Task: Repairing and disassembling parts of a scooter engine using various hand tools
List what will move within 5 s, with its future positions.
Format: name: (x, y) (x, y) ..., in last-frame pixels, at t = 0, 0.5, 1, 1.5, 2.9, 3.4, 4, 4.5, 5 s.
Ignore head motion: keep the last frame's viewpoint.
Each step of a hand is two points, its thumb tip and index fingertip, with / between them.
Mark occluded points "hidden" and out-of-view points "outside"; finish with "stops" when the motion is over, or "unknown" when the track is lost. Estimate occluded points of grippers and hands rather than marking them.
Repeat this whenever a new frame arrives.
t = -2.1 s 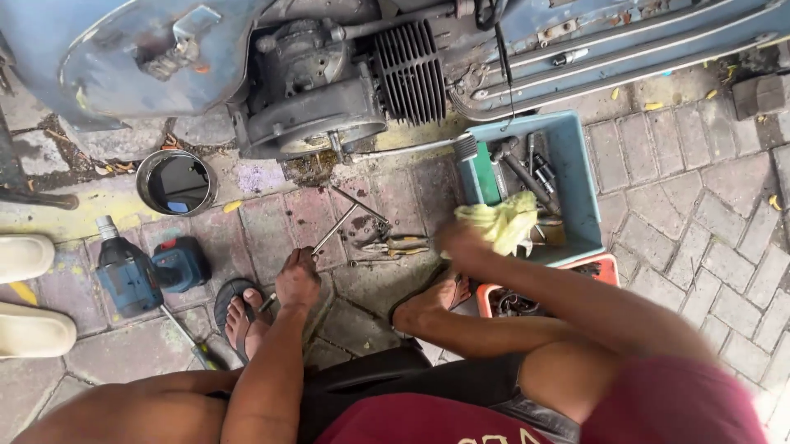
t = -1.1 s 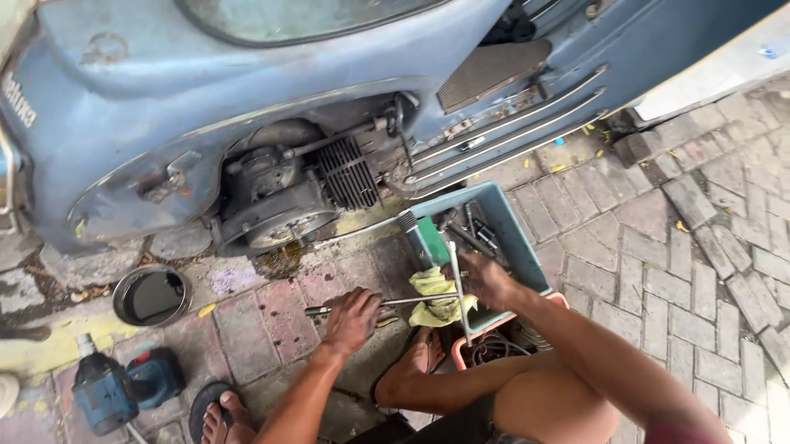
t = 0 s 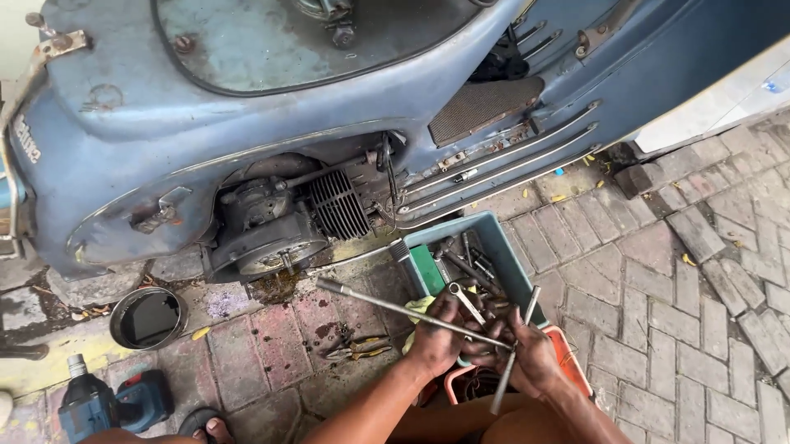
T-handle socket wrench: (422, 317) (450, 388) (551, 282) (532, 289) (513, 217) (470, 184) (452, 183) stops
small combination spanner: (467, 305) (476, 351) (378, 260) (368, 240) (377, 230) stops
left hand: (453, 299)/(474, 284) (451, 350)/(472, 333) (377, 288)/(379, 286) (379, 269)/(369, 248) (381, 239)/(380, 229) (383, 238)/(381, 224) (377, 232)/(386, 233) (384, 234)/(390, 232) (380, 224)/(389, 222)
right hand: (514, 310)/(494, 335) (509, 309)/(510, 364) (538, 298)/(534, 306) (585, 279)/(568, 295) (579, 215)/(573, 215) (537, 163)/(533, 171) (512, 153)/(511, 152) (492, 162)/(526, 149) (514, 160)/(520, 136)

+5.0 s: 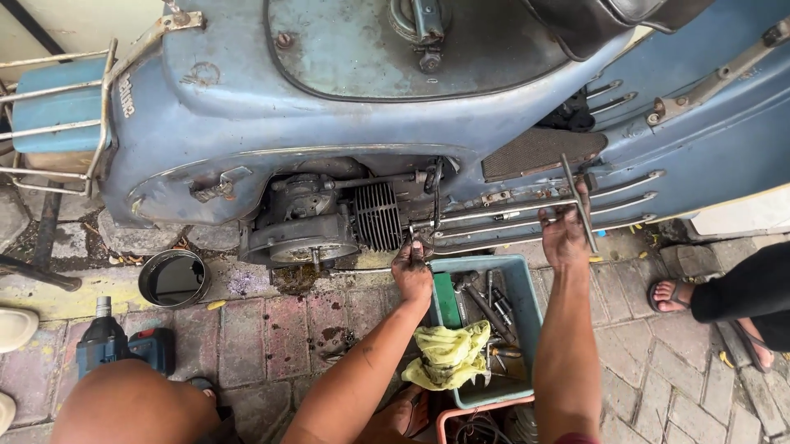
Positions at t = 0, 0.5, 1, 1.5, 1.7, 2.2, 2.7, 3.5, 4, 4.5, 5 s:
left hand: (418, 237)/(426, 237) (416, 234)/(421, 231) (418, 239)/(429, 240) (417, 236)/(425, 242) (416, 236)/(429, 246) (416, 230)/(430, 244) (415, 244)/(429, 258) (429, 246)/(426, 264) (431, 252)/(430, 260) (443, 251)/(435, 258) (438, 226)/(432, 242)
right hand: (570, 205)/(581, 183) (601, 198)/(573, 188) (608, 201)/(578, 192) (603, 197)/(572, 192) (607, 206)/(571, 201) (595, 181)/(578, 200) (598, 183)/(581, 201) (592, 174)/(590, 188) (598, 177)/(574, 196) (588, 172)/(563, 201) (606, 187)/(575, 202)

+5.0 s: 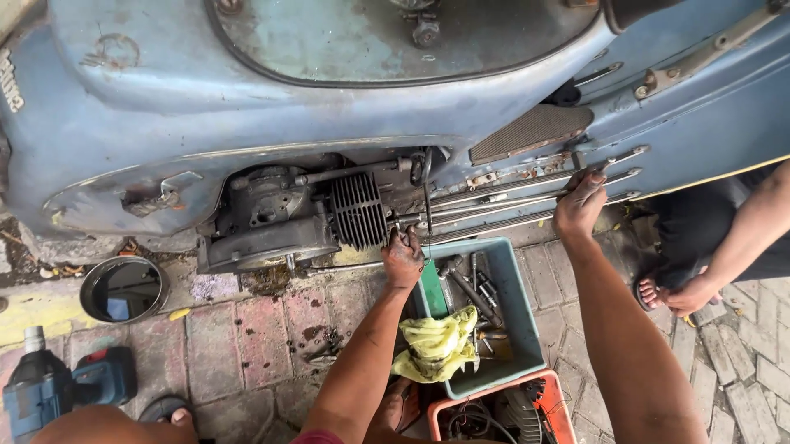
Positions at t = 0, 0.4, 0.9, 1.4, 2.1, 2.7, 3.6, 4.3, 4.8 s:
T-handle socket wrench: (491, 206) (488, 204) (484, 203) (480, 203) (482, 202) (535, 221) (315, 399) stops
small combination spanner: (399, 232) (397, 232) (399, 232) (400, 235) (399, 232) (413, 249) (384, 314) (412, 263) (406, 246)
left hand: (421, 223)/(416, 241) (395, 239)/(413, 254) (418, 238)/(418, 252) (418, 235)/(421, 254) (413, 229)/(413, 234) (419, 260)/(427, 262) (392, 322)/(388, 334) (312, 316)/(315, 301) (217, 278)/(219, 264)
right hand: (603, 176)/(568, 191) (600, 176)/(584, 169) (552, 178)/(592, 157) (550, 177)/(591, 155) (562, 183)/(586, 165) (656, 200)/(638, 223) (337, 336)/(348, 332) (416, 276)/(421, 277) (418, 270)/(423, 275)

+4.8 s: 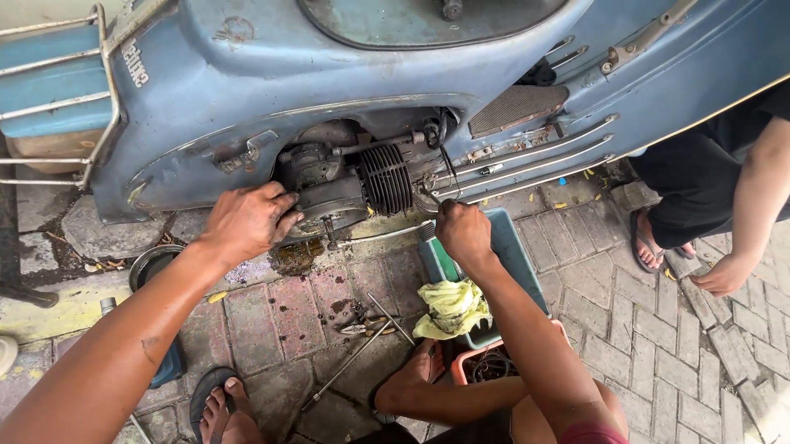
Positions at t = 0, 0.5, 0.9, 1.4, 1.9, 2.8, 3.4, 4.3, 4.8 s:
left hand: (291, 217)/(288, 211) (296, 213)/(289, 209) (298, 216)/(290, 209) (293, 207)/(295, 202) (289, 210)/(303, 195) (298, 219)/(287, 215) (298, 218)/(295, 211) (300, 212)/(299, 209) (298, 214)/(291, 213)
right hand: (443, 215)/(446, 222) (434, 217)/(439, 222) (435, 220)/(440, 224) (433, 218)/(438, 222) (438, 217)/(439, 214) (419, 198)/(426, 205) (425, 198)/(428, 205) (423, 209)/(431, 205) (422, 195)/(426, 197)

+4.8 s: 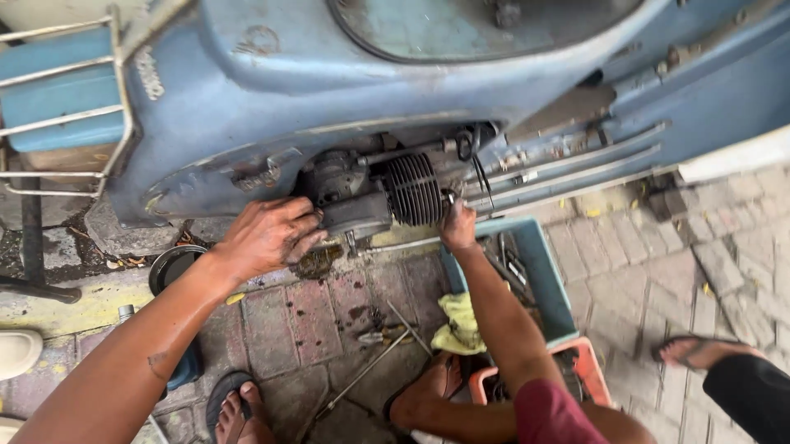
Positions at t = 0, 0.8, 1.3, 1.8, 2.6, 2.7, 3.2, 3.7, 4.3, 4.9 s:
T-handle socket wrench: (368, 369) (368, 369) (368, 369) (368, 369) (368, 369) (368, 369) (368, 369) (368, 369) (383, 370) (595, 305)
small combination spanner: (451, 200) (452, 202) (454, 204) (458, 206) (456, 206) (456, 206) (455, 205) (375, 339) (361, 378) (361, 378)
left hand: (316, 236)/(309, 233) (316, 237)/(318, 224) (317, 242)/(322, 228) (312, 240)/(313, 231) (313, 238)/(321, 222) (316, 237)/(321, 223) (311, 235)/(311, 233) (317, 240)/(309, 230) (356, 266)/(347, 248) (552, 304)/(551, 270)
right hand: (446, 207)/(450, 209) (453, 195)/(456, 203) (446, 211)/(453, 216) (450, 216)/(458, 215) (454, 201)/(461, 211) (447, 205)/(459, 213) (445, 209)/(451, 215) (357, 384)/(364, 372) (411, 333)/(409, 323) (583, 289)/(579, 286)

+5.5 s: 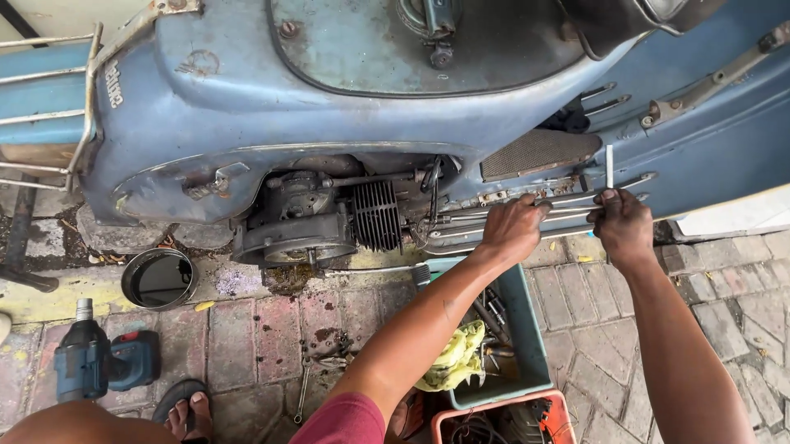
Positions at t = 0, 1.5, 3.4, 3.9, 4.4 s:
T-handle socket wrench: (506, 212) (491, 211) (491, 215) (494, 212) (489, 209)
left hand: (520, 220)/(546, 210) (548, 213)/(551, 222) (550, 211)/(567, 196) (553, 212)/(560, 216) (549, 213)/(552, 227)
right hand: (607, 191)/(595, 205) (615, 171)/(591, 197) (554, 249)/(561, 243) (604, 202)/(586, 195) (587, 148)/(559, 168)

